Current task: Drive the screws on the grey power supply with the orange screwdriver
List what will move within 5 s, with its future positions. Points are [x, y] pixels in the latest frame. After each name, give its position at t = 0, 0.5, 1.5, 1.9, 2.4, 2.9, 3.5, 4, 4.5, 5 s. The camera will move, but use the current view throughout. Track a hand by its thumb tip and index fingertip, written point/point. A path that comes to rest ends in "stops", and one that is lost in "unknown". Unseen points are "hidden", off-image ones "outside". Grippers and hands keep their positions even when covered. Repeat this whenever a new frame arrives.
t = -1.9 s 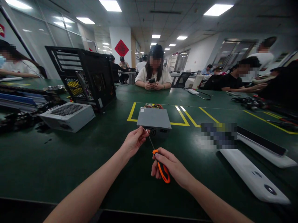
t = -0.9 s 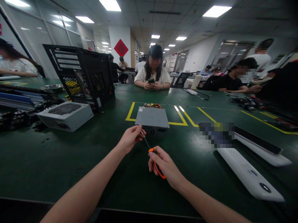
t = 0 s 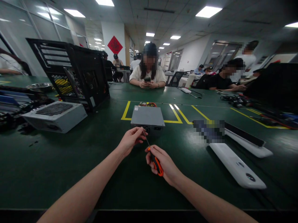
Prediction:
orange and black screwdriver: [153, 157] [165, 160] [169, 157] [168, 157] [173, 156] [177, 157] [173, 157] [172, 152] [170, 152] [168, 151]
small silver screw: [143, 130] [157, 131] [162, 131] [162, 131] [163, 132] [168, 132] [162, 131] [163, 131] [158, 130] hidden
left hand: [144, 129]/[145, 132] [148, 135]/[150, 136] [149, 137]/[151, 137] [151, 138]/[153, 137] [156, 140]/[157, 136] [156, 142]/[159, 139] [156, 139]/[159, 132] [157, 140]/[159, 132] [155, 138]/[158, 136] [154, 138]/[158, 136]
right hand: [150, 147]/[147, 152] [164, 149]/[159, 155] [168, 147]/[164, 151] [167, 149]/[162, 147] [170, 149]/[171, 150] [176, 151]/[177, 150] [171, 150]/[172, 150] [170, 149]/[171, 146] [169, 152]/[170, 149] [167, 149]/[169, 147]

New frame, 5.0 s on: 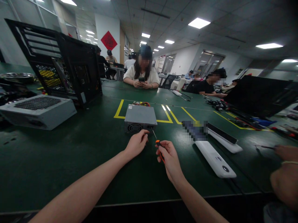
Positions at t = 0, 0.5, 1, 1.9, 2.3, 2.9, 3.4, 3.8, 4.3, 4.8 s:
orange and black screwdriver: [160, 147] [163, 146] [167, 143] [160, 130] [159, 133] [160, 137] [184, 125] [154, 140] [154, 143] [151, 147]
left hand: [147, 135]/[150, 133] [147, 135]/[150, 134] [149, 140]/[153, 138] [153, 153]/[150, 149] [148, 143]/[147, 143] [143, 134]/[141, 133] [145, 133]/[143, 132] [136, 122]/[135, 127] [137, 124]/[136, 128] [139, 125]/[137, 127]
right hand: [158, 146]/[160, 144] [163, 147]/[164, 145] [165, 147]/[168, 142] [158, 136]/[159, 133] [155, 138]/[156, 135] [158, 137]/[156, 133] [181, 123]/[182, 122] [155, 142]/[151, 142] [153, 142]/[149, 143] [149, 145]/[147, 145]

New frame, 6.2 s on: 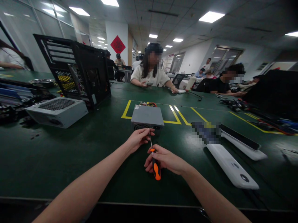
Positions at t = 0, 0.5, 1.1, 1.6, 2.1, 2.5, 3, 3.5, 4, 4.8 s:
orange and black screwdriver: [155, 159] [156, 156] [156, 155] [159, 156] [160, 154] stops
right hand: [149, 153]/[150, 153] [152, 148]/[152, 149] [152, 147]/[152, 148] [154, 147]/[153, 148] [157, 145]/[154, 146] stops

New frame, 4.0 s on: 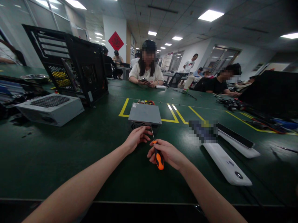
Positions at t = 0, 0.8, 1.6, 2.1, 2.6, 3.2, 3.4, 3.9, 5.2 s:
orange and black screwdriver: [157, 152] [159, 152] [157, 151] [160, 147] [160, 149] [152, 152] [153, 151] [156, 148] [155, 149]
left hand: [146, 127]/[150, 128] [147, 128]/[150, 128] [147, 128]/[150, 128] [147, 128]/[151, 128] [149, 129]/[152, 130] [154, 132]/[155, 133] [153, 131]/[156, 133] [143, 127]/[148, 118] [144, 130]/[147, 120]
right hand: [154, 144]/[151, 144] [154, 145]/[152, 145] [152, 144]/[151, 144] [155, 139]/[156, 139] [156, 139]/[157, 140] [149, 148]/[153, 141] [150, 157]/[151, 149] [156, 152]/[156, 147] [154, 153]/[154, 147]

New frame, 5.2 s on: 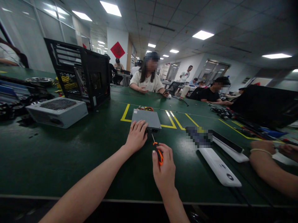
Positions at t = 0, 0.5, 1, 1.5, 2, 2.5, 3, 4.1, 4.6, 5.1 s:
right hand: [157, 153]/[156, 149] [157, 154]/[155, 148] [152, 155]/[150, 151] [154, 153]/[154, 147] [155, 153]/[155, 145] [152, 153]/[153, 149] [155, 152]/[156, 146] stops

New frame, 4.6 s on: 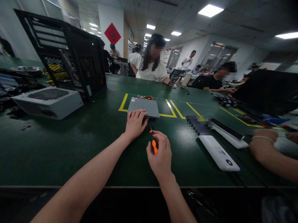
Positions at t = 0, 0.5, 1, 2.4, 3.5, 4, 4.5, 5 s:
orange and black screwdriver: [153, 139] [155, 138] [154, 140] [176, 144] [172, 145] [171, 154] [169, 152] [164, 147]
left hand: [146, 119]/[148, 114] [146, 120]/[148, 114] [146, 119]/[148, 114] [153, 128]/[156, 126] [148, 133]/[150, 136] [152, 123]/[153, 124] [152, 123]/[154, 125] [150, 122]/[151, 123]
right hand: [152, 142]/[153, 135] [152, 142]/[153, 135] [152, 142]/[150, 138] [173, 147]/[175, 144] [170, 147]/[174, 145] [168, 156]/[172, 157] [166, 155]/[168, 156] [164, 151]/[165, 145]

